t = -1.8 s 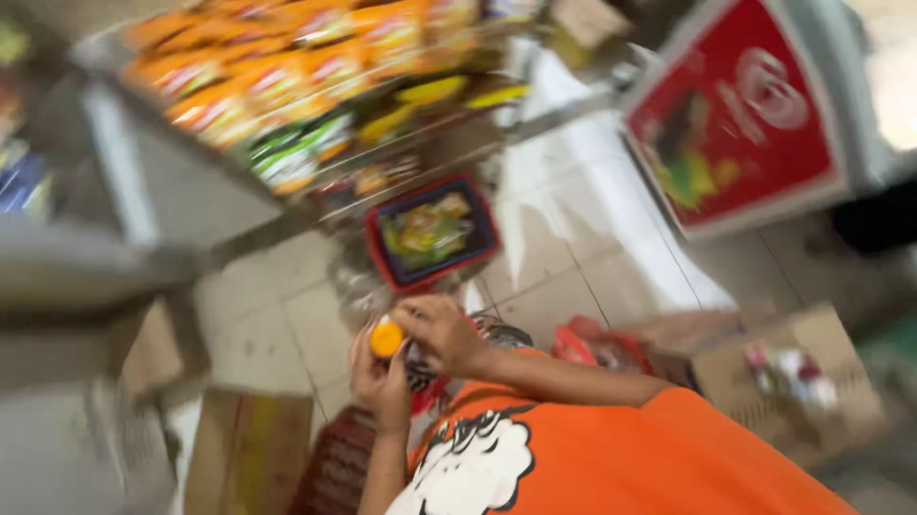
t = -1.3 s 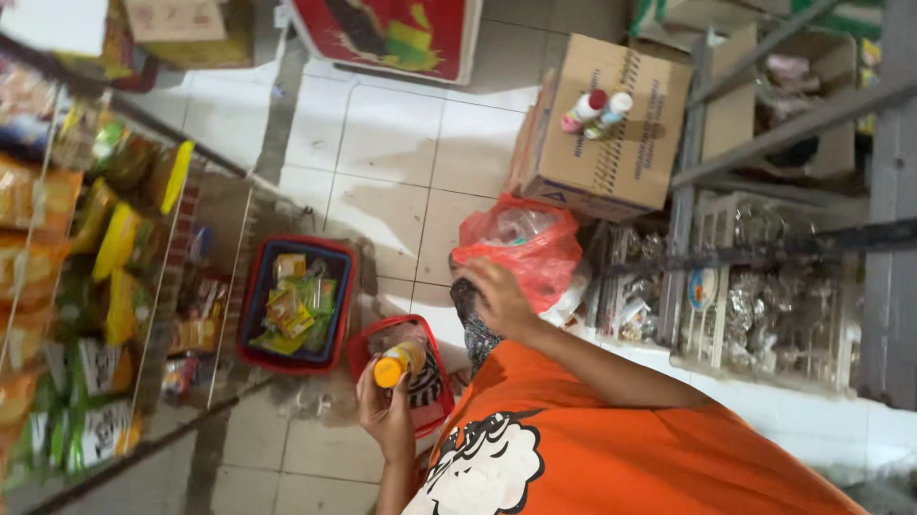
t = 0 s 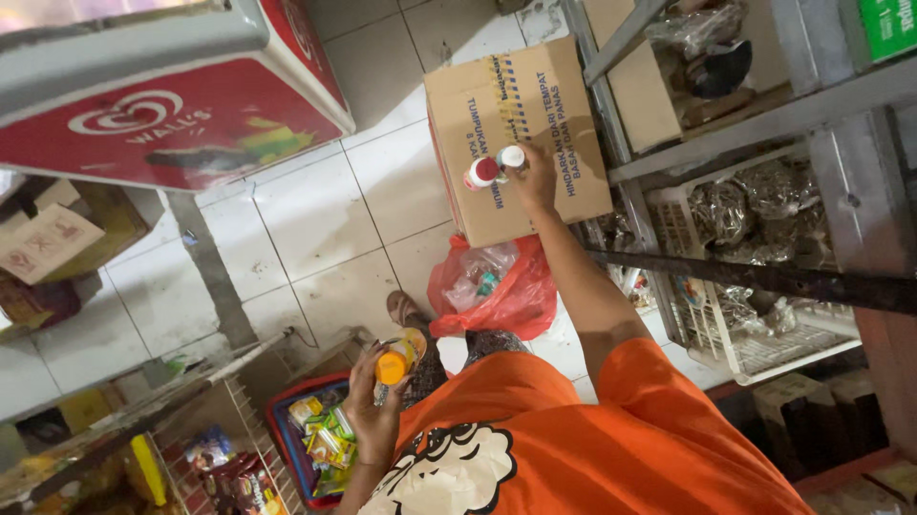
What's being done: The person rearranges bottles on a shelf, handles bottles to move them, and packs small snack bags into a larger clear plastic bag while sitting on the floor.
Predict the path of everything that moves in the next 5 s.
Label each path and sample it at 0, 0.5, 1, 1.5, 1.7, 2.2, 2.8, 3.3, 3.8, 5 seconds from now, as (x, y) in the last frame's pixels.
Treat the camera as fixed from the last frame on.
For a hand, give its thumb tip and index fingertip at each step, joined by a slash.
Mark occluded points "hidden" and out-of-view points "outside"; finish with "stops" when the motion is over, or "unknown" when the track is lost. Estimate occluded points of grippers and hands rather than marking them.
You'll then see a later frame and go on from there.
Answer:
orange Floridina juice bottle: (401, 358) (398, 344) (402, 340) (405, 342) (404, 339) (383, 315) (386, 337) (389, 336) (305, 327) (302, 436)
white-capped Milku bottle with green band: (509, 163) (514, 159) (514, 157) (513, 158) (516, 158) (494, 246) (488, 229) (481, 211) (350, 391) (364, 326)
red-capped pink Milku bottle: (481, 173) (481, 173) (481, 173) (481, 173) (481, 173) (481, 173) (486, 174) (460, 203) (337, 358) (315, 295)
left hand: (406, 375)/(384, 348) (404, 363)/(383, 335) (410, 358)/(388, 331) (413, 358)/(391, 330) (411, 357)/(389, 331) (383, 332)/(360, 307) (387, 355)/(362, 333) (392, 349)/(365, 333) (328, 323)/(280, 319) (305, 439)/(269, 442)
right hand: (509, 165)/(518, 140) (516, 168)/(518, 139) (516, 168)/(517, 138) (510, 160)/(517, 138) (512, 166)/(524, 143) (507, 222)/(510, 204) (479, 188)/(499, 156) (465, 218)/(470, 187) (366, 365)/(340, 335) (319, 290)/(303, 253)

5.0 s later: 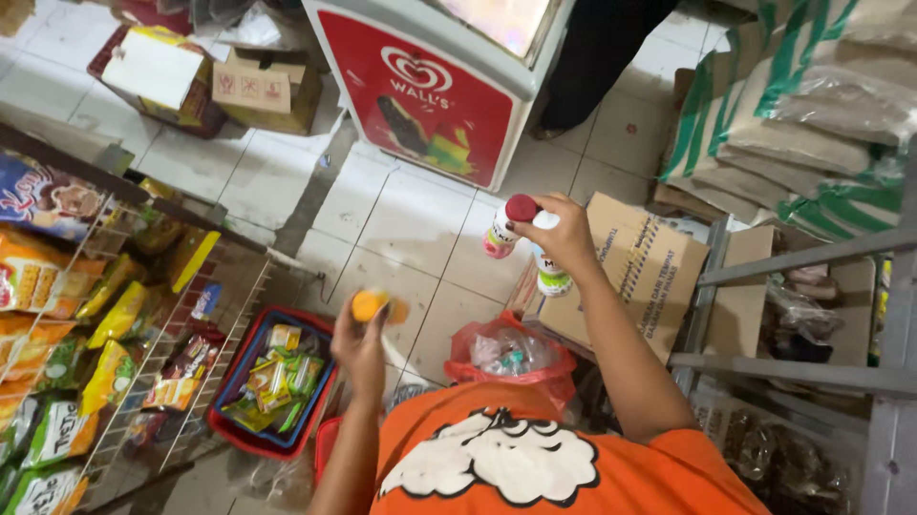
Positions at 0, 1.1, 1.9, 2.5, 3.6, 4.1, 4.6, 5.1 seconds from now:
orange Floridina juice bottle: (380, 308) (339, 501) outside outside outside outside hidden hidden
white-capped Milku bottle with green band: (550, 260) (408, 376) outside outside outside outside outside outside
red-capped pink Milku bottle: (509, 227) (353, 393) outside outside outside outside outside outside
left hand: (380, 311)/(357, 291) (360, 486)/(321, 493) outside outside outside outside unknown
right hand: (512, 227)/(523, 201) (380, 374)/(362, 353) outside outside outside outside outside outside

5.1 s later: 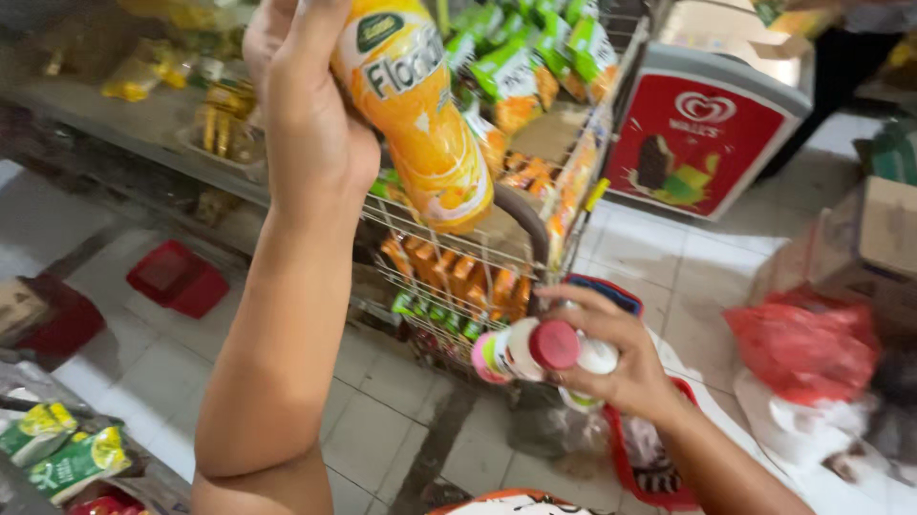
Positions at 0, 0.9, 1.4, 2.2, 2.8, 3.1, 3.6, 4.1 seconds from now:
orange Floridina juice bottle: (415, 107) (626, 261) (589, 285) (529, 312) (370, 373) (332, 368) (199, 305) (67, 310)
white-capped Milku bottle with green band: (587, 369) (697, 470) (680, 469) (650, 453) (526, 416) (491, 384) (402, 299) (211, 241)
red-capped pink Milku bottle: (521, 352) (615, 422) (606, 422) (583, 416) (477, 405) (444, 384) (363, 314) (176, 262)
left hand: outside (543, 198)/(536, 153) (482, 237)/(500, 202) (449, 295)/(446, 252) (345, 370)/(322, 337) (298, 367)/(275, 349) (83, 329)/(104, 301) outside/(17, 304)
right hand: (557, 379)/(550, 328) (662, 472)/(655, 395) (649, 468)/(645, 399) (611, 453)/(608, 386) (508, 413)/(490, 368) (473, 385)/(450, 348) (387, 313)/(366, 289) (195, 259)/(181, 246)

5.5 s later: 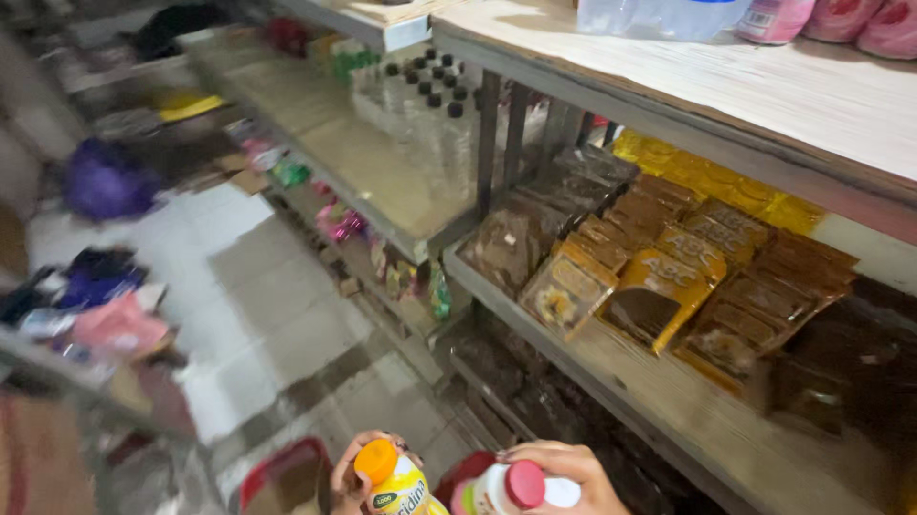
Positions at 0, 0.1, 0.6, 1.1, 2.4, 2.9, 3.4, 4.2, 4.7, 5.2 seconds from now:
orange Floridina juice bottle: (398, 486) (387, 441) (390, 355) (350, 17) outside outside outside outside hidden hidden
white-capped Milku bottle with green band: (559, 495) (543, 459) (491, 423) (568, 357) (914, 61) (778, 33) (678, 13) (678, 13) hidden hidden
red-capped pink Milku bottle: (494, 491) (485, 453) (475, 385) (575, 280) (769, 24) (728, 55) (728, 55) (728, 55) hidden hidden
left hand: (362, 478)/(386, 438) (336, 408)/(368, 387) (376, 323)/(398, 323) (275, 34)/outside outside (534, 62)/outside (539, 67)/outside (507, 109)/(509, 34) outside outside
right hand: (523, 509)/(513, 464) (512, 461)/(508, 421) (475, 379)/(493, 354) (482, 260)/(533, 211) outside unknown

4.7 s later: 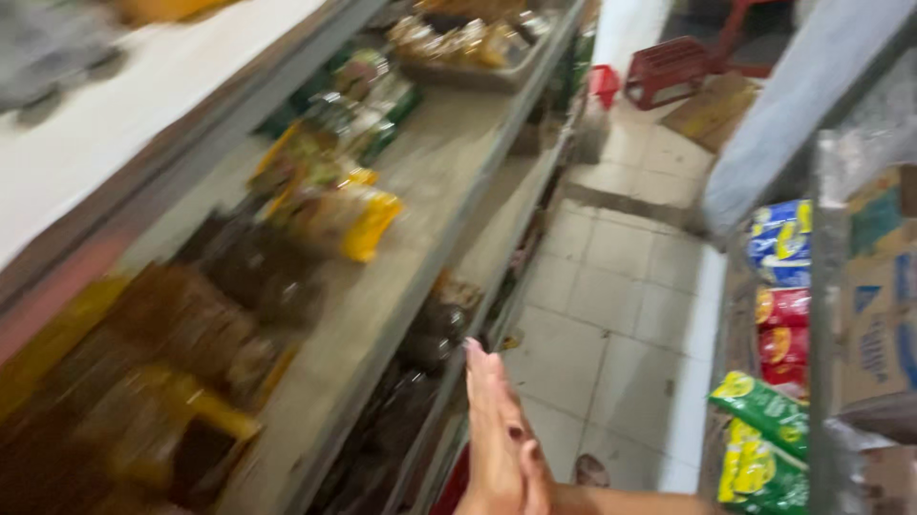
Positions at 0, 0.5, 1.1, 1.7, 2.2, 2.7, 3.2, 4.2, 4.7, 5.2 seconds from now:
flattened cardboard box with yellow stripe: (712, 112) (712, 112) (712, 112) (712, 112) (712, 112) (712, 112) (712, 112) (706, 123) (717, 112) (722, 59)
left hand: (544, 442)/(494, 361) (743, 360)/(710, 311) (764, 196)/(743, 169) (770, 1)/outside outside outside (701, 7)/(692, 1) (665, 87)/(660, 82) (673, 68)/(660, 67) outside
right hand: (525, 442)/(491, 368) (873, 447)/(819, 355) (836, 172)/(788, 154) outside/(741, 4) outside outside (700, 20)/(705, 18) (679, 118)/(670, 126) (716, 83)/(716, 86) (714, 11)/(710, 17)

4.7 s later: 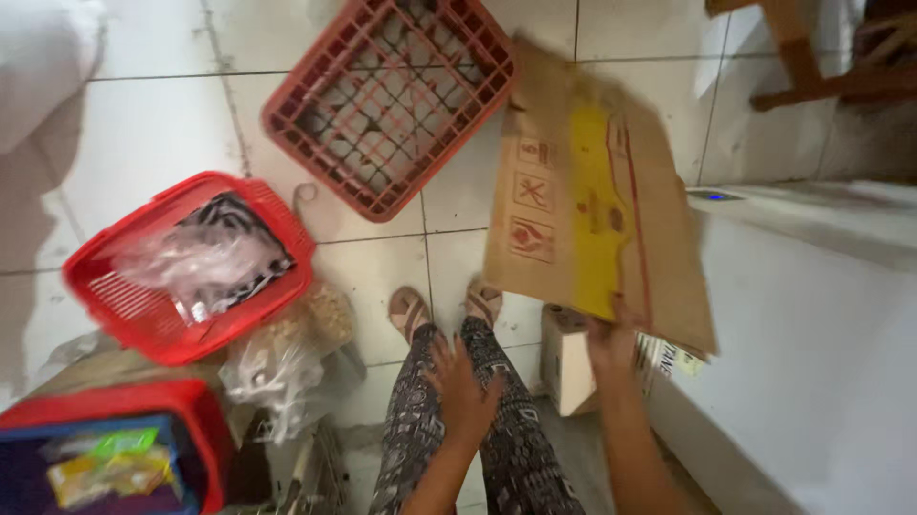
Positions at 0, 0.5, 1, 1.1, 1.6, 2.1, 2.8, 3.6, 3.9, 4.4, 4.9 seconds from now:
flattened cardboard box with yellow stripe: (599, 200) (642, 258) (445, 122) (452, 125) (477, 106) stops
left hand: (505, 372)/(459, 336) (623, 349)/(500, 285) (350, 229)/(325, 223) (365, 228)/(335, 224) (477, 407)/(396, 390) outside outside outside outside outside (214, 479)/outside
right hand: (619, 302)/(617, 292) (659, 381)/(632, 352) (397, 348)/(372, 348) (428, 378)/(406, 374) (473, 399)/(477, 335) outside unknown

